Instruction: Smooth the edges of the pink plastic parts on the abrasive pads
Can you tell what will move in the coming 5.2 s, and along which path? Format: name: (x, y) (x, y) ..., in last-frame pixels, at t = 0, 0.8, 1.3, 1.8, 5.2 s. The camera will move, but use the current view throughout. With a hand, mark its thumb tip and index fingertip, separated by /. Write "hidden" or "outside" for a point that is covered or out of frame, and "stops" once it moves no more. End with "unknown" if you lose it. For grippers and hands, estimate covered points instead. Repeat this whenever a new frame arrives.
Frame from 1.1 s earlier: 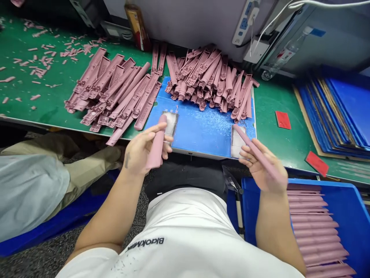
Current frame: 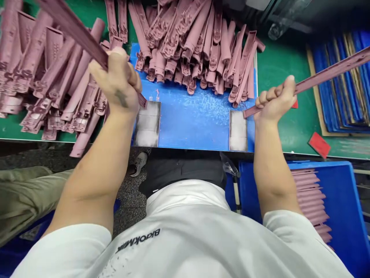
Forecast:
long pink plastic shell: (87, 42) (83, 60) (125, 50) (132, 47) hidden
long pink plastic shell: (312, 81) (306, 100) (277, 75) (278, 68) hidden
left hand: (112, 68)/(111, 93) (121, 72)/(119, 93) (119, 14)/(116, 50) (139, 55)/(133, 62) unknown
right hand: (297, 82)/(280, 110) (295, 81)/(276, 109) (262, 73)/(261, 88) (267, 61)/(262, 85) (239, 52)/(241, 58)

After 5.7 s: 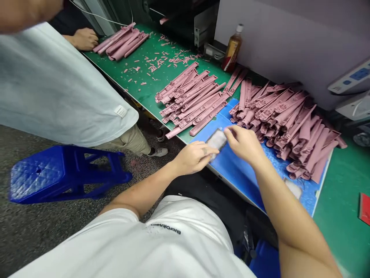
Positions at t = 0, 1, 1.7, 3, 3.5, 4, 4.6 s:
long pink plastic shell: hidden (191, 143) (217, 106) (213, 94) (216, 94) (227, 95) (238, 97)
long pink plastic shell: hidden (268, 123) outside outside outside outside outside
left hand: (210, 153)/(219, 153) (186, 145)/(201, 143) (231, 122)/(222, 122) (228, 104)/(214, 117) (230, 112)/(215, 123) unknown
right hand: (224, 128)/(224, 134) (242, 149)/(249, 152) (336, 201)/(325, 211) outside/(348, 210) outside/(343, 210) (343, 185)/(335, 211) (349, 172)/(343, 183)

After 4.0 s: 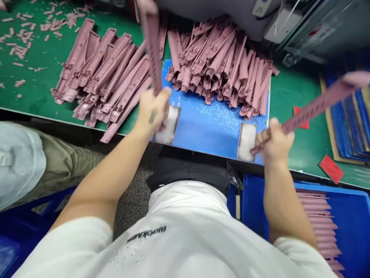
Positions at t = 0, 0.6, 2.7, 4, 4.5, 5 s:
long pink plastic shell: (141, 49) (161, 48) (141, 101) hidden (109, 56) (113, 68)
long pink plastic shell: (306, 114) (310, 80) (306, 137) (245, 122) (252, 126) (327, 107)
right hand: (278, 104)/(278, 128) (283, 90)/(280, 101) (265, 132)/(256, 148) (241, 131)/(243, 121) (240, 116)/(250, 114) (294, 112)/(289, 115)

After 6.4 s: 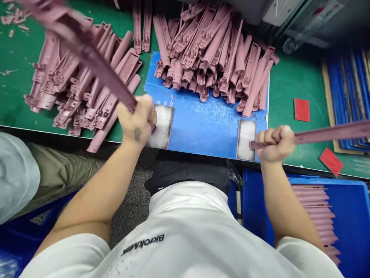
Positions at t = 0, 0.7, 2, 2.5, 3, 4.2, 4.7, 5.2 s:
long pink plastic shell: (101, 68) (141, 51) (75, 164) (76, 161) (77, 157) (138, 23) hidden hidden
long pink plastic shell: (315, 136) (303, 85) (325, 179) (332, 185) (324, 185) (363, 80) (267, 56) hidden
left hand: (152, 70)/(144, 93) (156, 73)/(150, 80) (146, 129)/(140, 148) unknown
right hand: (292, 98)/(279, 122) (279, 91)/(275, 110) (273, 147)/(259, 158) (273, 149)/(258, 154) (269, 145)/(255, 150) (322, 63)/(297, 72) (258, 60)/(255, 55) (235, 88)/(238, 80)

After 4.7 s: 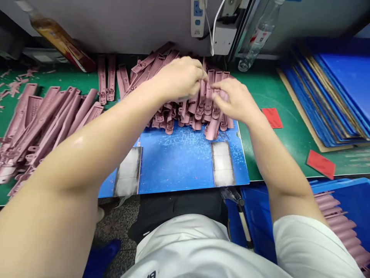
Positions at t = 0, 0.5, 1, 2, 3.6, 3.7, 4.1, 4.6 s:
long pink plastic shell: hidden hidden hidden hidden hidden outside outside (103, 140)
long pink plastic shell: hidden hidden hidden (88, 151) (270, 160) (270, 157) (280, 158) (245, 130)
left hand: (195, 85)/(197, 90) (202, 117)/(197, 116) (203, 117)/(199, 115) (83, 189)/(87, 192) unknown
right hand: (210, 94)/(208, 89) (199, 120)/(200, 112) (199, 121)/(198, 111) (80, 147)/(105, 147) (233, 173)/(242, 174) (239, 170)/(244, 171) (230, 165)/(236, 170) (208, 158)/(221, 168)

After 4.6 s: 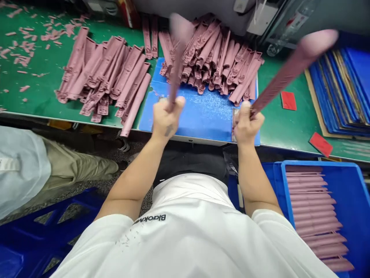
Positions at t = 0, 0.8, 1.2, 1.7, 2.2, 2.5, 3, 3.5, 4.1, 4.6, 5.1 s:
long pink plastic shell: (176, 69) (124, 80) (125, 72) (138, 73) (148, 120) (153, 141) (146, 51) (148, 82) (125, 70) (159, 53) (156, 49)
long pink plastic shell: (280, 81) (317, 112) (289, 113) (294, 117) (292, 103) (252, 143) (310, 79) (296, 105) (316, 105) (277, 75) (272, 73)
left hand: (182, 95)/(168, 117) (164, 89)/(156, 115) (152, 81)/(146, 108) (161, 87)/(153, 114) unknown
right hand: (244, 104)/(245, 123) (273, 106)/(263, 126) (275, 106)/(267, 127) (279, 104)/(266, 125) (258, 116)/(260, 134) (253, 142)/(252, 129) (274, 90)/(269, 109) (263, 86)/(264, 111) (277, 80)/(267, 110) (259, 77)/(258, 96) (261, 69)/(256, 93)

